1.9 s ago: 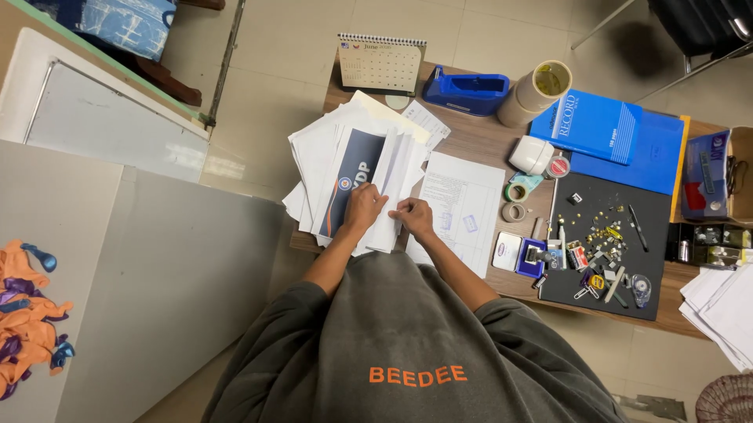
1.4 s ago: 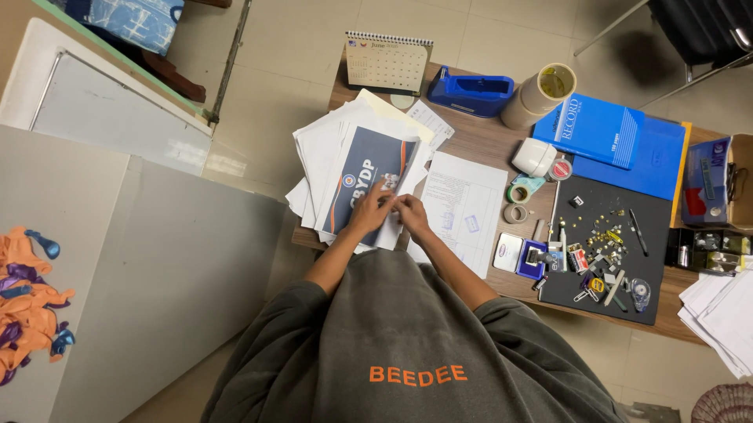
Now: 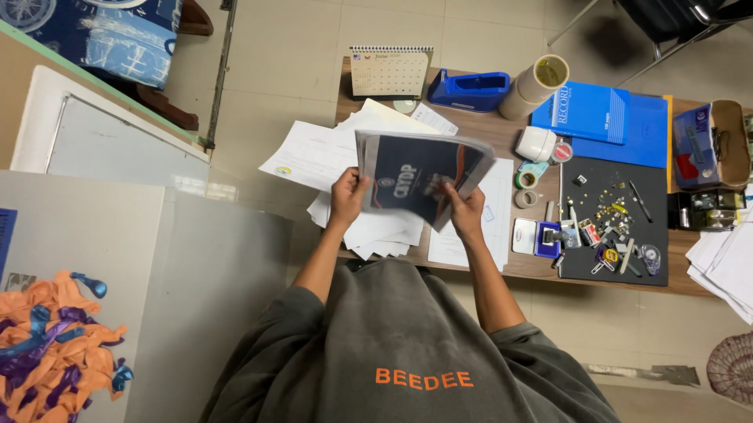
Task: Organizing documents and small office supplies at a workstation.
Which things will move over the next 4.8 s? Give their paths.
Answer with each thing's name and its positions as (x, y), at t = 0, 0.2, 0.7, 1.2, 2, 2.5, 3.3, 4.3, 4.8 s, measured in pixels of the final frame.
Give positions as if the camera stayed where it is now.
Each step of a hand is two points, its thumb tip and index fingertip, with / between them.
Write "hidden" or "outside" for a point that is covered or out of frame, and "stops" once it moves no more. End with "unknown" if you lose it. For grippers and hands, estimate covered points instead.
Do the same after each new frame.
navy CBYDP cover document bundle: (419, 176) (406, 195) (379, 206) (384, 209) (381, 210) (378, 191) (372, 223) (478, 211) (485, 202)
left hand: (368, 177)/(369, 177) (373, 202)/(367, 194) (365, 215)/(342, 194) (373, 225)/(353, 200) (364, 227)/(348, 201) (357, 207)/(351, 195) (363, 196)/(366, 187) (442, 224)/(434, 215) (437, 234)/(416, 203)
right hand: (446, 185)/(444, 186) (438, 196)/(436, 196) (410, 199)/(428, 194) (424, 207)/(436, 195) (421, 224)/(430, 209) (424, 215)/(428, 208) (424, 201)/(433, 174) (485, 232)/(487, 228) (471, 228)/(494, 213)

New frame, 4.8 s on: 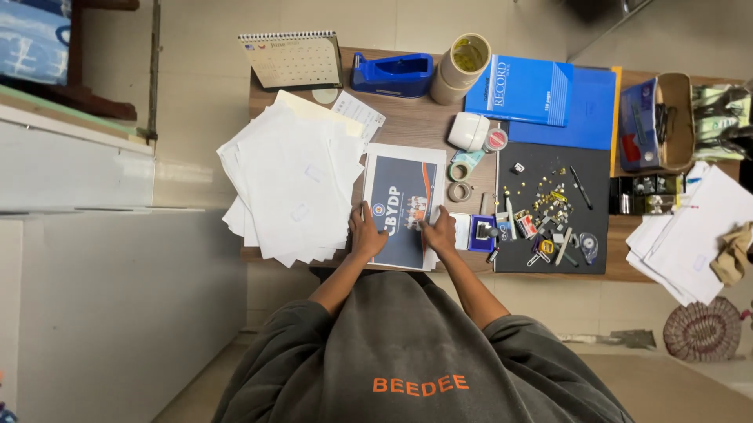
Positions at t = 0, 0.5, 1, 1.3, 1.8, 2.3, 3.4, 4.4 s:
navy CBYDP cover document bundle: (401, 211) (405, 212) (397, 221) (387, 220) stops
white letter with two purple stamps: (301, 190) (301, 190) (301, 190) (301, 190) (289, 200) (312, 194) (341, 147) (310, 212)
white printed sheet: hidden hidden hidden hidden hidden hidden (328, 215) (290, 235)
left hand: (386, 230)/(362, 200) (388, 235)/(364, 209) (346, 235)/(327, 206) (332, 240)/(329, 208) (304, 193)/(305, 187) (281, 216)/(286, 212) (291, 219)/(295, 214) (298, 221)/(299, 208)
right hand: (421, 222)/(445, 205) (412, 224)/(428, 202) (393, 226)/(402, 207) (366, 223)/(375, 207) (362, 206)/(365, 208) (346, 205)/(352, 214) (387, 179)/(387, 179) (361, 213)/(370, 198)

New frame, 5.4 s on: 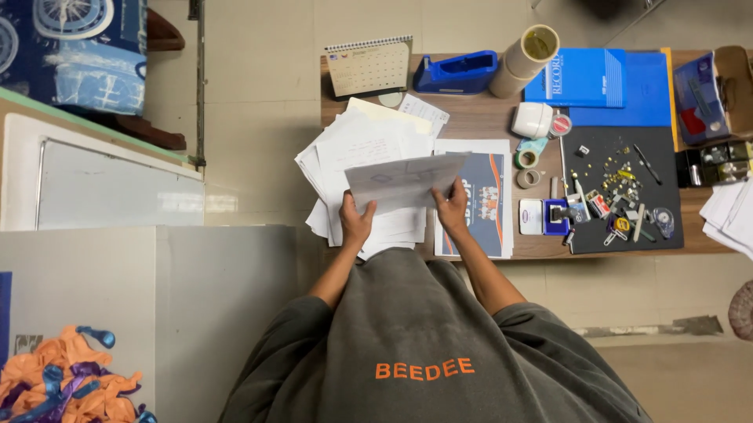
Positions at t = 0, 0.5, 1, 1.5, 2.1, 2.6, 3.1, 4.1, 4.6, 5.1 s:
navy CBYDP cover document bundle: (478, 204) (478, 204) (478, 204) (478, 204) (489, 162) (499, 176) (514, 187) (503, 138) (283, 233) outside
white letter with two purple stamps: (404, 184) (464, 212) (464, 215) (462, 214) (464, 214) (465, 216) (479, 191) (493, 174) (328, 238) (54, 355)
thin stack of stamped white forms: (474, 145) (474, 145) (474, 145) (474, 145) (486, 149) (498, 160) (502, 176) (498, 115) (259, 202) outside
left hand: (373, 200)/(361, 197) (432, 230)/(425, 211) (440, 238)/(416, 210) (440, 226)/(412, 210) (438, 220)/(415, 211) (435, 225)/(425, 214) (446, 191)/(427, 184) (445, 198)/(430, 198) (317, 248)/(300, 239) (125, 334)/(9, 383)
right hand: (431, 188)/(439, 177) (487, 226)/(499, 214) (484, 234)/(500, 209) (479, 233)/(499, 210) (477, 234)/(495, 209) (481, 220)/(486, 203) (508, 193)/(516, 180) (520, 169)/(518, 172) (365, 216)/(368, 211) (128, 302)/(149, 291)

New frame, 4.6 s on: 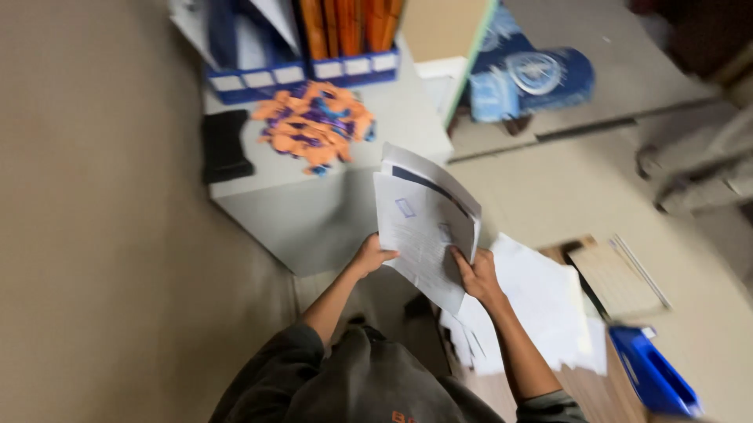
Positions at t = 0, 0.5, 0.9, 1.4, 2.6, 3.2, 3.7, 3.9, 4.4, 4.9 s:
navy CBYDP cover document bundle: (428, 188) (362, 35) outside outside outside outside (321, 0) outside (314, 26) (314, 26)
white letter with two purple stamps: (424, 237) (339, 106) outside outside outside outside (314, 2) outside (309, 29) (309, 29)
thin stack of stamped white forms: (433, 172) (374, 17) outside outside outside outside (326, 0) outside (319, 26) (319, 26)
left hand: (397, 253)/(396, 240) (323, 148)/(295, 108) (300, 9)/outside outside (303, 67)/(308, 45) (309, 61)/(307, 28) (312, 72)/(307, 35) (317, 84)/(312, 33) (309, 103)/(302, 64) (363, 227)/(372, 214)
right hand: (455, 251)/(458, 255) (362, 129)/(363, 141) (300, 2)/outside outside (303, 18)/(321, 17) (304, 15)/(314, 30) (311, 31)/(319, 39) (315, 33)/(324, 53) (344, 140)/(351, 155) (410, 268)/(418, 275)

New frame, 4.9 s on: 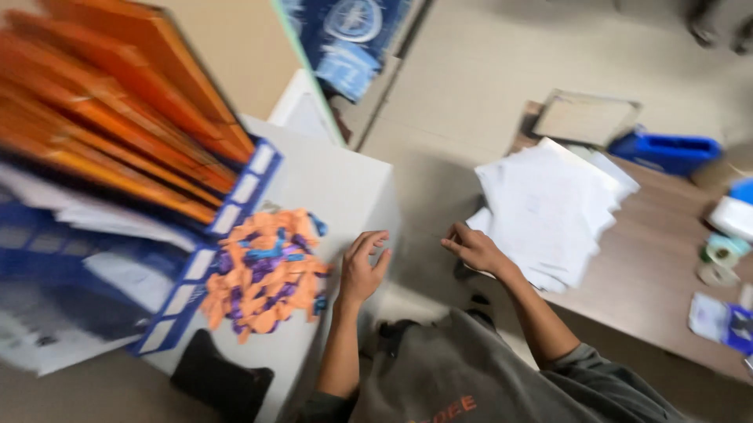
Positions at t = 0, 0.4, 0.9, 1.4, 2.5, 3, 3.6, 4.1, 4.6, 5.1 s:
pinch of gold thumbtacks: hidden hidden hidden outside outside (743, 270) (745, 269) outside outside outside
left hand: (386, 248)/(384, 231) (500, 266)/(502, 248) (577, 288)/(584, 276) (655, 299)/(661, 287) outside outside outside outside outside outside
right hand: (443, 241)/(452, 238) (516, 277)/(520, 273) (616, 306)/(613, 307) (718, 327)/(712, 331) outside outside outside outside outside outside

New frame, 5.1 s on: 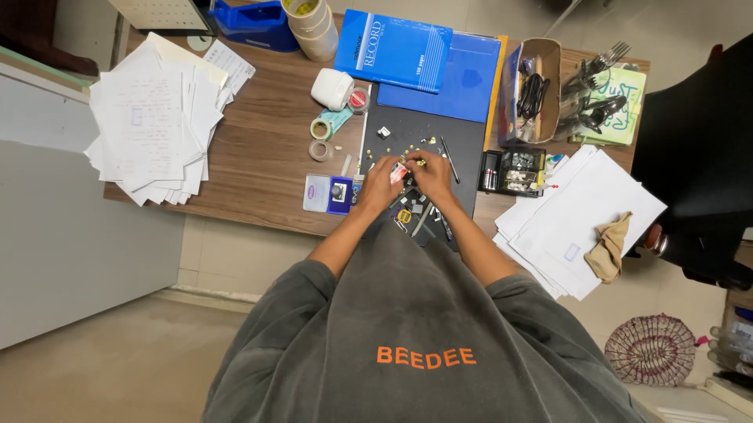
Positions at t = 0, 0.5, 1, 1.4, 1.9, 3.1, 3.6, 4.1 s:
small red and white thumbtack box: (398, 173) (393, 180) (388, 192) (386, 194) (389, 183) stops
pinch of gold thumbtacks: (408, 159) (422, 163) (409, 158) (407, 164) (399, 169) (404, 174) stops
left hand: (398, 180)/(399, 158) (393, 186)/(393, 164) (385, 202)/(385, 178) (384, 205)/(384, 182) (389, 197)/(389, 172) (397, 197)/(402, 175) stops
right hand: (409, 162)/(408, 155) (427, 164)/(423, 158) (411, 171)/(406, 162) (413, 177)/(407, 166) (402, 170)/(399, 159) (408, 178)/(404, 172) stops

